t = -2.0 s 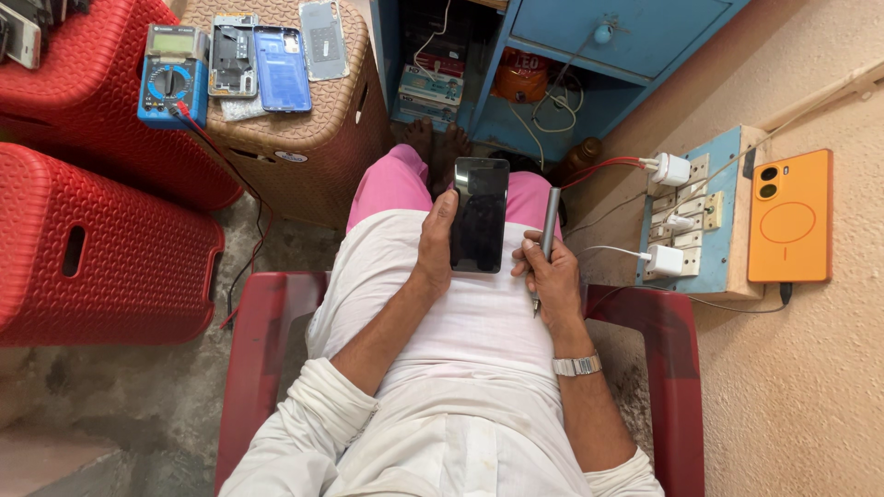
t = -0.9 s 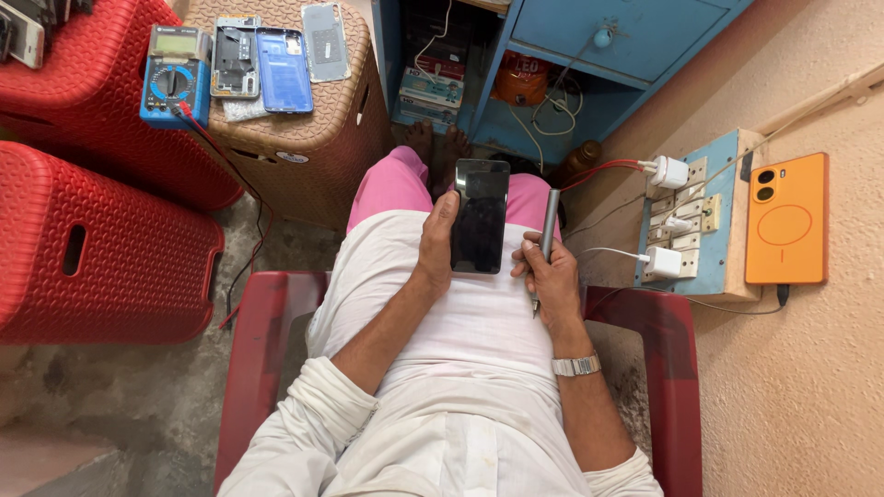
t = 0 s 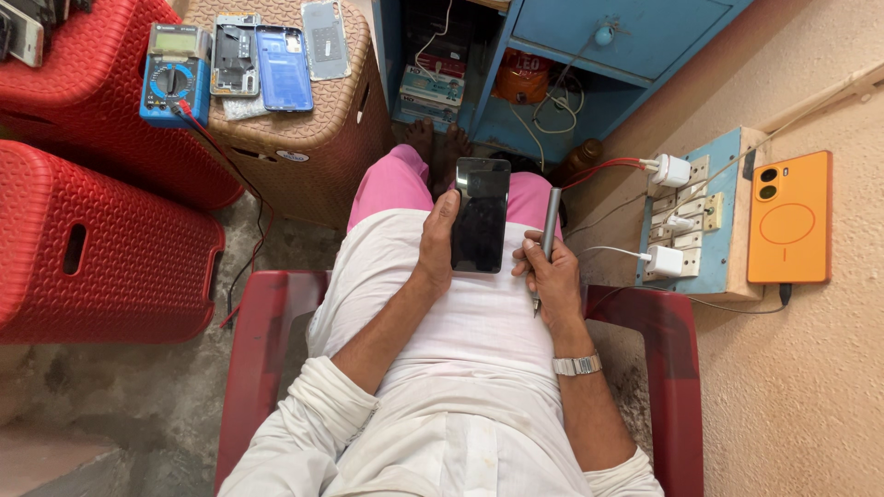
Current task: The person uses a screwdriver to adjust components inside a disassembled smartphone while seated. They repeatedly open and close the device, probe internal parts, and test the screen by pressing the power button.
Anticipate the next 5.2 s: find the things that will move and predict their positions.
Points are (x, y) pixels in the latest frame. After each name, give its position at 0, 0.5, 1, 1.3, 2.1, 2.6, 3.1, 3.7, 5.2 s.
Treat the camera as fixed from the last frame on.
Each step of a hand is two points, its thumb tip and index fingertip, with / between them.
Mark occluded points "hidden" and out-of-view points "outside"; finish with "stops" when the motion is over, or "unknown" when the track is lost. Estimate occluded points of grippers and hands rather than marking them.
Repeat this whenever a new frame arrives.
black smartphone with exposed back: (479, 215) (475, 221) (475, 238) (483, 252) (496, 319) stops
gray pen-shaped electric screwdriver: (547, 248) (546, 250) (589, 264) (620, 263) (594, 287) (590, 295) (586, 289) (574, 276) (583, 276)
left hand: (454, 183)/(478, 189) (465, 194)/(477, 175) (453, 210)/(505, 195) (471, 223)/(503, 210) (507, 298)/(504, 256) (507, 302)/(503, 263) (508, 302)/(503, 264) (508, 304)/(503, 267) (509, 304)/(499, 277)
right hand: (526, 237)/(521, 230) (527, 237)/(521, 232) (606, 247)/(567, 258) (606, 253)/(589, 251) (556, 278)/(563, 277) (551, 289)/(559, 289) (545, 285)/(560, 284) (536, 279)/(554, 281) (544, 278)/(562, 275)

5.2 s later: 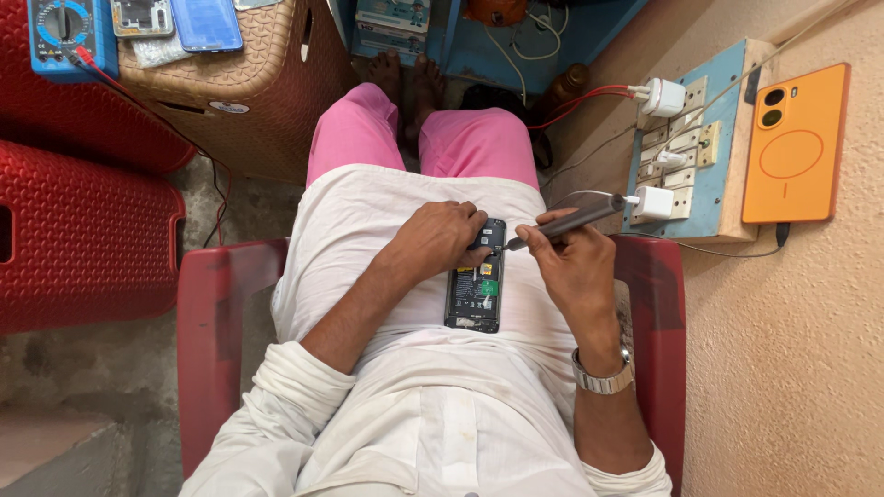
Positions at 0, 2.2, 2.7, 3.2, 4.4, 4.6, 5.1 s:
black smartphone with exposed back: (475, 275) (467, 295) (470, 285) (472, 277) (482, 280) (481, 272) (460, 252)
gray pen-shaped electric screwdriver: (562, 224) (505, 275) (514, 257) (519, 242) (607, 249) (611, 245) (589, 251)
right hand: (520, 228)/(539, 223) (476, 292)/(500, 290) (486, 283)/(500, 273) (501, 264)/(501, 256) (604, 234)/(579, 241) (599, 231)/(593, 228) (566, 243)/(573, 234)

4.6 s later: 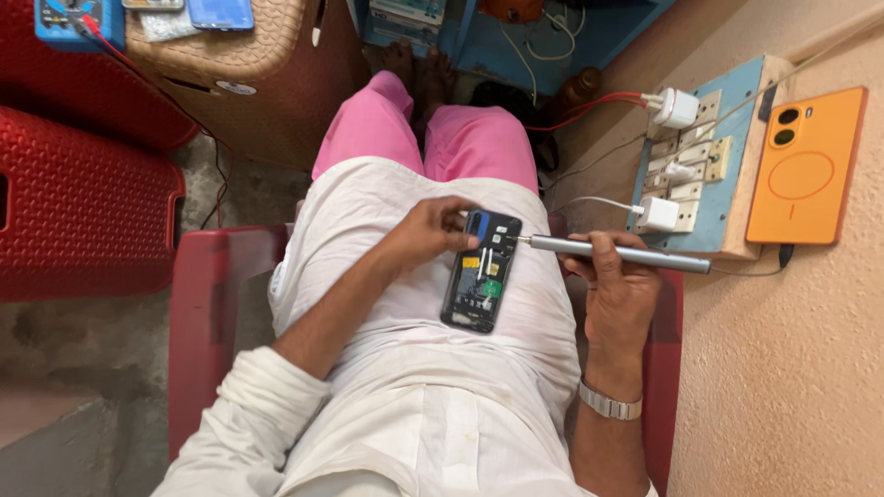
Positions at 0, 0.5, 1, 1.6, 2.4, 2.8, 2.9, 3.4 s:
black smartphone with exposed back: (481, 271) (461, 250) (446, 237) stops
gray pen-shaped electric screwdriver: (612, 253) (590, 257) (559, 226) (543, 202) (521, 191) (522, 189) (523, 187) (535, 188)
left hand: (479, 243)/(487, 205) (482, 257)/(495, 199) (457, 282)/(472, 214) (470, 281)/(466, 218) (471, 280)/(468, 224) (470, 277)/(466, 221) stops
right hand: (602, 238)/(596, 235) (567, 248)/(575, 239) (528, 220)/(536, 211) (504, 203)/(515, 198) (487, 198)/(504, 195) (485, 197)/(502, 193) (486, 195)/(503, 193) (498, 191)/(511, 187)

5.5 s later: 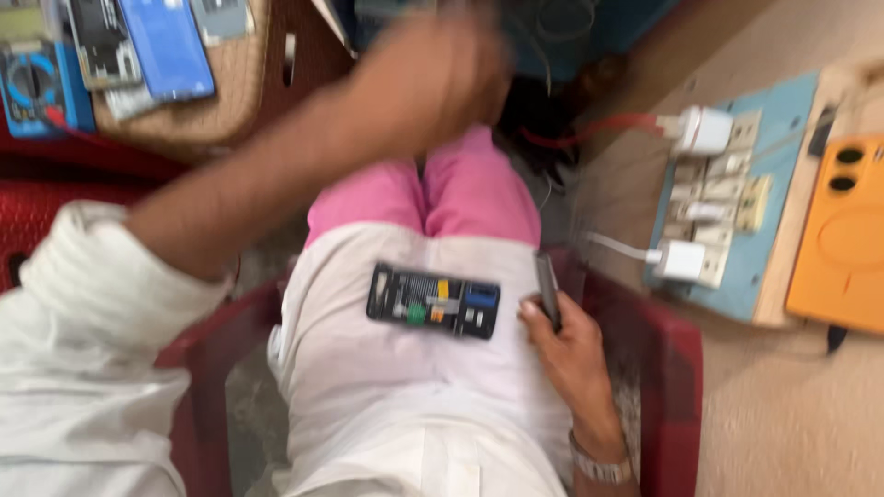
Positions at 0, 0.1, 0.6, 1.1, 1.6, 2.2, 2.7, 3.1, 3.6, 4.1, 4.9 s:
black smartphone with exposed back: (434, 300) (433, 303) (449, 318) (445, 321) (446, 325) (457, 325) (462, 329) (468, 328) (469, 328) (469, 329) (457, 336)
gray pen-shaped electric screwdriver: (550, 294) (517, 303) (492, 297) (513, 295) (541, 306) (586, 330) (582, 369) (575, 371) (578, 364) (617, 351) (514, 325)
left hand: (497, 109)/(502, 55) (458, 259)/(470, 221) (451, 306)/(441, 290) (461, 321)/(491, 288) (464, 295)/(491, 281) (471, 314)/(469, 292) (476, 317)/(473, 294) (480, 317)/(477, 293) (484, 314)/(478, 292) (484, 313)/(480, 291) (473, 319)/(483, 287)
right hand: (526, 308)/(523, 311) (489, 323)/(507, 311) (478, 320)/(503, 286) (502, 309)/(518, 293) (524, 316)/(528, 310) (610, 314)/(559, 316) (544, 358)/(556, 345) (537, 357)/(549, 343) (548, 353)/(553, 337) (605, 336)/(591, 330) (479, 324)/(481, 324)

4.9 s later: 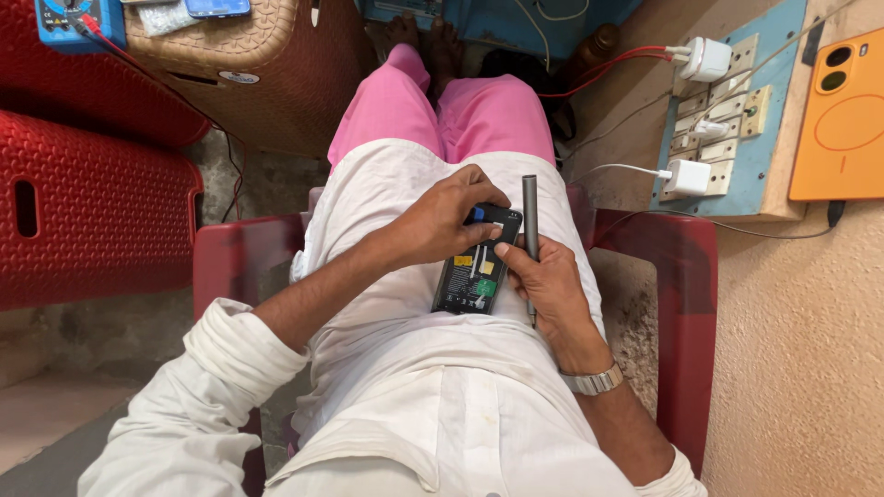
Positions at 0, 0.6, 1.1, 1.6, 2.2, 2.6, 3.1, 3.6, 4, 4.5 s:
black smartphone with exposed back: (478, 260) (479, 255) (533, 252) (576, 266) (583, 263) (584, 261) (570, 247) (560, 245) (560, 246) (560, 260)
gray pen-shaped electric screwdriver: (532, 248) (537, 247) (578, 235) (579, 223) (584, 222) (583, 221) (581, 230) (576, 235) (576, 235) (585, 220)
left hand: (495, 237)/(504, 208) (497, 233)/(491, 178) (526, 316)/(537, 232) (546, 367)/(590, 284) (551, 360)/(582, 323) (552, 355)/(570, 328) (504, 309)/(541, 258) (493, 299)/(526, 250) (493, 308)/(528, 256) (511, 326)/(544, 295)
right hand: (498, 248)/(500, 250) (506, 241)/(504, 246) (562, 229)/(545, 226) (592, 221)/(559, 209) (594, 223)/(562, 210) (594, 225)/(561, 208) (591, 242)/(575, 209) (579, 244)/(570, 217) (583, 249)/(570, 218) (602, 232)/(570, 212)

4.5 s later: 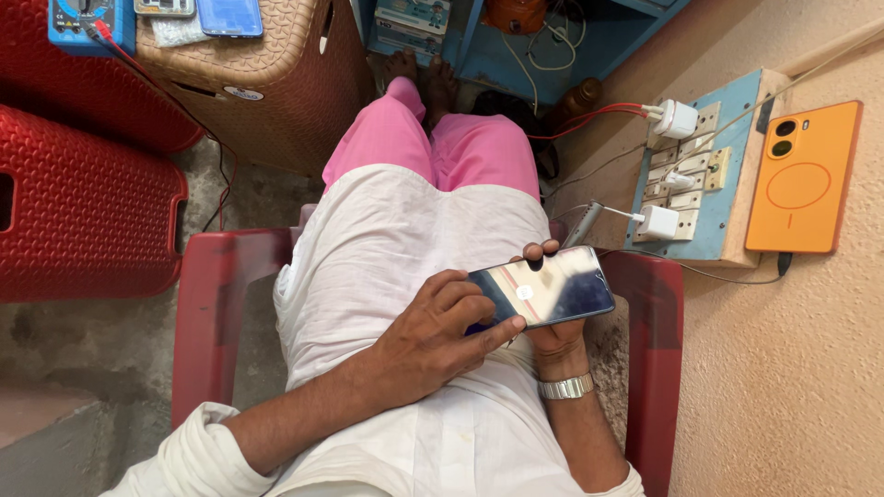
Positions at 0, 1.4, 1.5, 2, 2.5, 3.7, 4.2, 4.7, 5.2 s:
black smartphone with exposed back: (537, 293) (461, 265) (445, 271) (444, 254) stops
gray pen-shaped electric screwdriver: (562, 257) (624, 259) (620, 257) (579, 272) (574, 256) (564, 230) (548, 225) stops
left hand: (488, 353)/(521, 325) (474, 248)/(481, 207) (466, 264)/(491, 223) (474, 289)/(478, 231) (475, 298)/(481, 239) stops
right hand: (578, 269)/(549, 248) (642, 242)/(589, 242) (639, 242)/(581, 245) (554, 259)/(559, 249) (543, 239)/(548, 238) (526, 216)/(537, 226) (515, 209)/(533, 234) stops

